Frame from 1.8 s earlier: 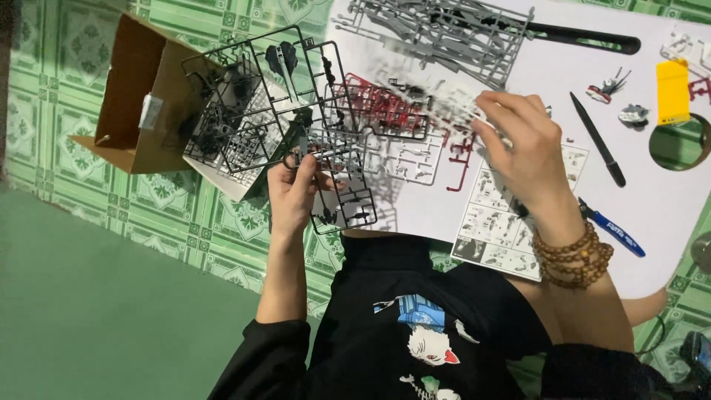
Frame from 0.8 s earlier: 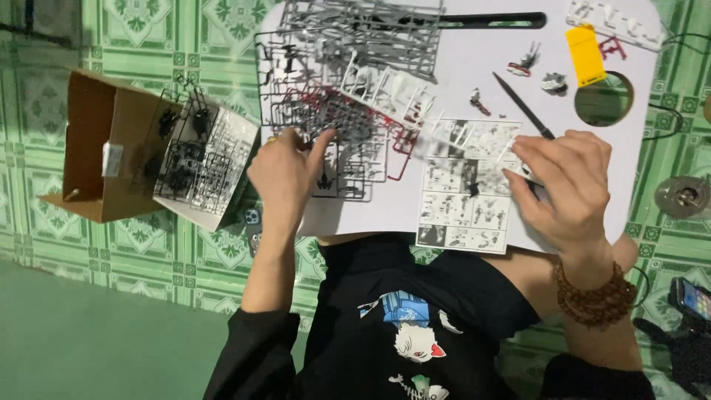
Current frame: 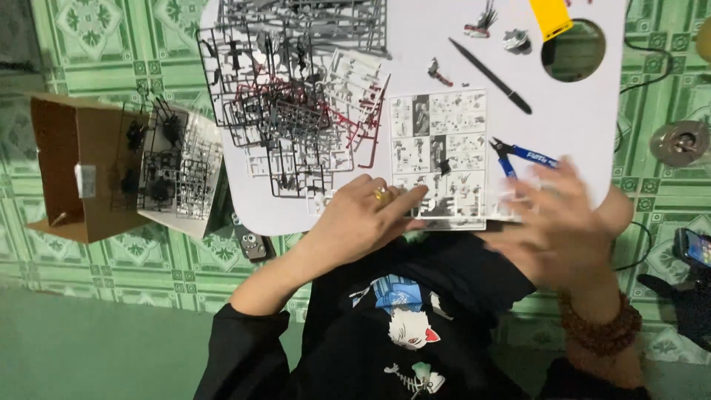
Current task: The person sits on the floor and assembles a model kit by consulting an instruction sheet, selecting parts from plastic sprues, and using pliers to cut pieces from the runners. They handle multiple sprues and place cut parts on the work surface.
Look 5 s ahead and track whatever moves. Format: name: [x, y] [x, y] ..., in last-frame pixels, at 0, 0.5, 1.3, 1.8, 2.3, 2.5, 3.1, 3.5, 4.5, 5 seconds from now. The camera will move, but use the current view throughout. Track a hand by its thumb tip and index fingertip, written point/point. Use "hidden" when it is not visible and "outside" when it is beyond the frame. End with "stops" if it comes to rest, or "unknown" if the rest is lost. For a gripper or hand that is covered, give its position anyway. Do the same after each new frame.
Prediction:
long white sprue: [428, 206] [454, 213] [496, 245] [488, 236] [503, 210] [503, 211] [508, 201] [504, 162] [497, 158] [497, 156]
blue-handled cutting pliers: [518, 160] [526, 166] [501, 229] [497, 223] [493, 214] [493, 209] [493, 195] [502, 201] [497, 197] [497, 195]
left hand: [421, 220]/[422, 185] [437, 224]/[434, 188] [469, 237]/[472, 217] [479, 246]/[473, 210] [487, 241]/[475, 185] [489, 243]/[474, 189] [471, 228]/[483, 210] [460, 196]/[470, 225] [460, 192]/[471, 215] [461, 190]/[472, 212]
right hand: [498, 225]/[499, 208] [517, 180]/[541, 149] [492, 252]/[498, 201] [490, 270]/[504, 207] [483, 246]/[473, 205] [498, 242]/[524, 182] [490, 205]/[497, 177] [492, 197]/[492, 181] [486, 197]/[483, 178] [489, 196]/[485, 177]

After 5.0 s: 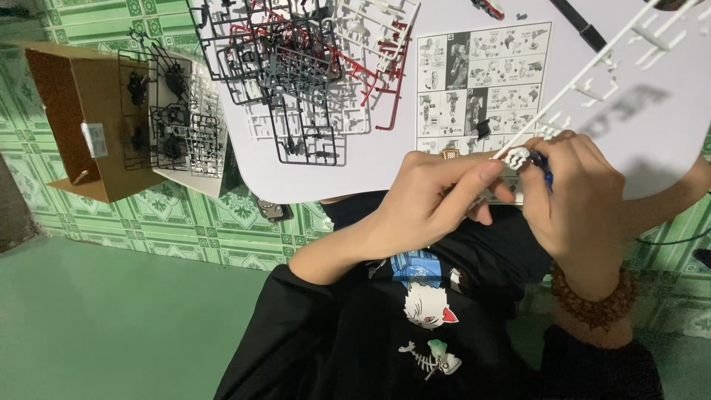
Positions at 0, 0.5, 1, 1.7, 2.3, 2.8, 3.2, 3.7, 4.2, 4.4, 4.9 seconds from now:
long white sprue: [550, 122] [551, 122] [549, 121] [549, 118] [554, 132] [566, 145] [567, 152] [569, 158] stops
blue-handled cutting pliers: [543, 169] [544, 168] [542, 167] [541, 167] [541, 179] [541, 181] [539, 183] [539, 185] [531, 179] stops
left hand: [495, 171]/[507, 196] [497, 169]/[506, 199] [495, 167]/[505, 201] [494, 165]/[503, 199] [496, 167]/[511, 172] [507, 180]/[518, 183] [507, 182]/[518, 185] [510, 189]/[521, 190] stops
right hand: [532, 167]/[530, 143] [530, 165]/[531, 141] [530, 165]/[529, 141] [526, 165]/[533, 154] [528, 174]/[523, 148] [513, 169]/[514, 150] [511, 171]/[509, 154] [505, 172]/[501, 168] [499, 175]/[502, 164] [493, 176]/[500, 161] [491, 173]/[500, 156]

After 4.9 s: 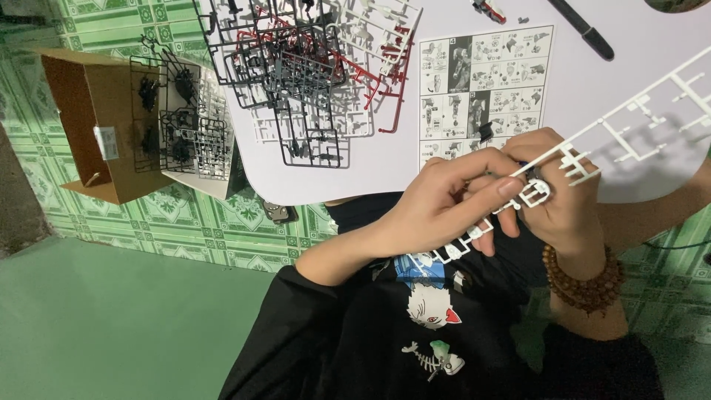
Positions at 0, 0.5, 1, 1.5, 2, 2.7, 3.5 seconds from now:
long white sprue: [571, 162] [570, 162] [568, 162] [568, 159] [567, 159] [562, 160] [527, 161]
left hand: [513, 193]/[522, 195] [512, 193]/[521, 196] [512, 193]/[524, 195] [512, 191]/[526, 189] [512, 190]/[523, 190] [509, 191]/[520, 192] [496, 179]/[508, 186]
right hand: [495, 175]/[503, 158] [493, 177]/[503, 159] [491, 183]/[498, 159] [491, 176]/[501, 153] [490, 181]/[502, 159] [492, 187]/[502, 178] [517, 193]/[506, 167]

